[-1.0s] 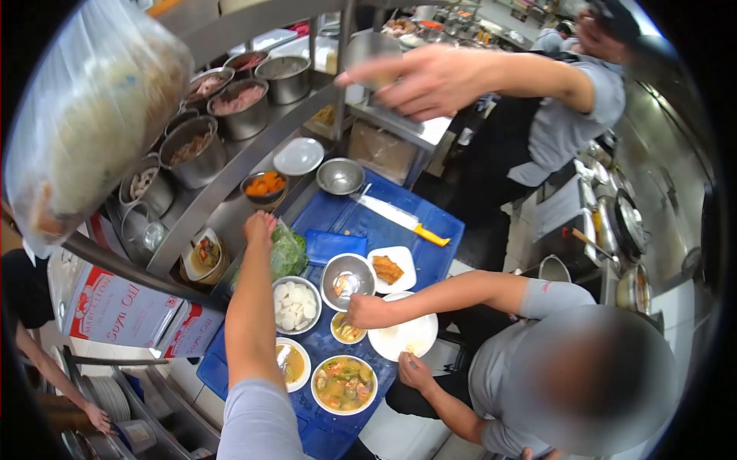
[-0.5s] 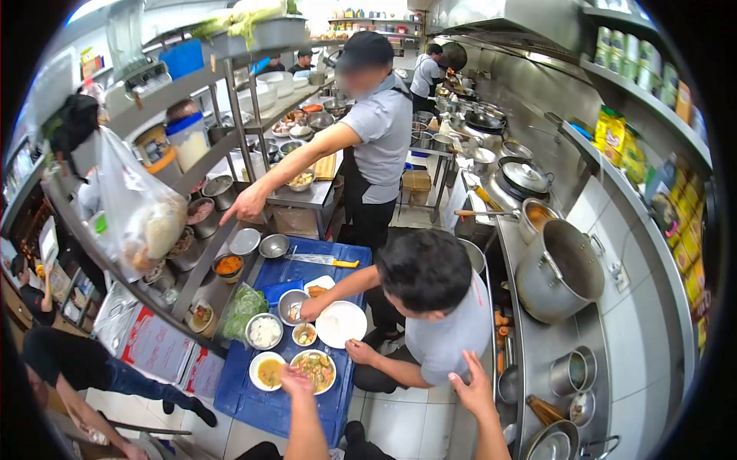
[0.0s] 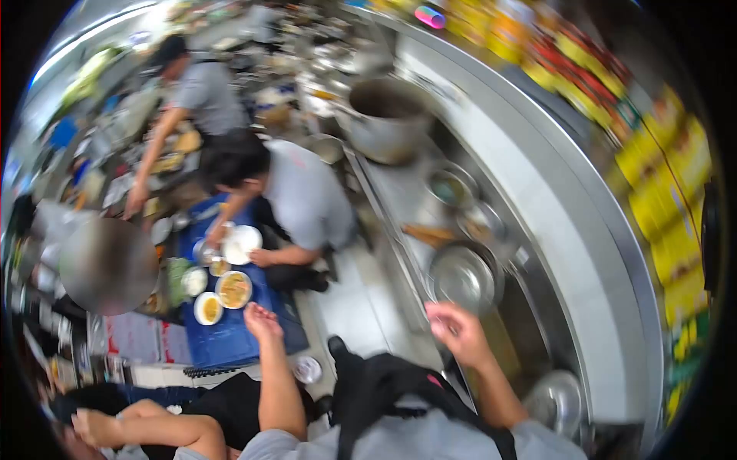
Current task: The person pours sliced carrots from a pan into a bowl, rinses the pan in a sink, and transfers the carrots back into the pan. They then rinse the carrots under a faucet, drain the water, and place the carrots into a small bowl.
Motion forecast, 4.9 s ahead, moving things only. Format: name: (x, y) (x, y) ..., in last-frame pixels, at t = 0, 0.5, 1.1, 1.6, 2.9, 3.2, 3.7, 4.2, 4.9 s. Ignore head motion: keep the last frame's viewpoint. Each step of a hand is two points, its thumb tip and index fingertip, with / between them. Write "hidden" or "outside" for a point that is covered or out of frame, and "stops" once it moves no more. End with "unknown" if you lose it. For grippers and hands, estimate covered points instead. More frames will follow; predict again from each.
dark frying pan with black handle: (466, 276) (466, 276) (465, 276) (464, 278) (503, 325) (509, 336) (499, 348) (518, 349) (541, 319)
shallow stainless steel bowl: (461, 279) (461, 279) (463, 284) (460, 283) (495, 332) (504, 342) (504, 324) (479, 320) (461, 320)
left hand: (250, 300)/(254, 303) (429, 364)/(427, 360) (448, 361)/(442, 350) (446, 357)/(440, 344) (476, 327)/(476, 314) (490, 334)/(483, 328) (486, 318)/(491, 313) (457, 315)/(460, 310) (439, 320)/(436, 320)
right hand: (434, 326)/(432, 306) (469, 341)/(466, 339) (453, 328)/(443, 335) (446, 335)/(438, 338) (474, 383)/(476, 384) (481, 388)/(481, 391) (480, 395)/(479, 400) (485, 395)/(496, 391) (505, 386)/(509, 392)

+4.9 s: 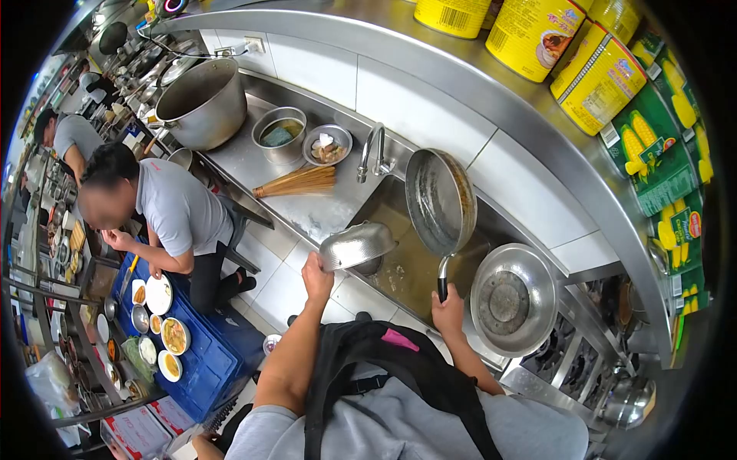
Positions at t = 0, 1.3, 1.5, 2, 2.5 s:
dark frying pan with black handle: (440, 202) (450, 188) (446, 192) (432, 205) (406, 220)
shallow stainless steel bowl: (357, 246) (353, 249) (351, 246) (335, 231) (334, 229)
right hand: (435, 290)/(444, 294) (431, 286)/(443, 280) (428, 288)/(439, 282) (420, 297)/(435, 281) (426, 305)/(427, 302)

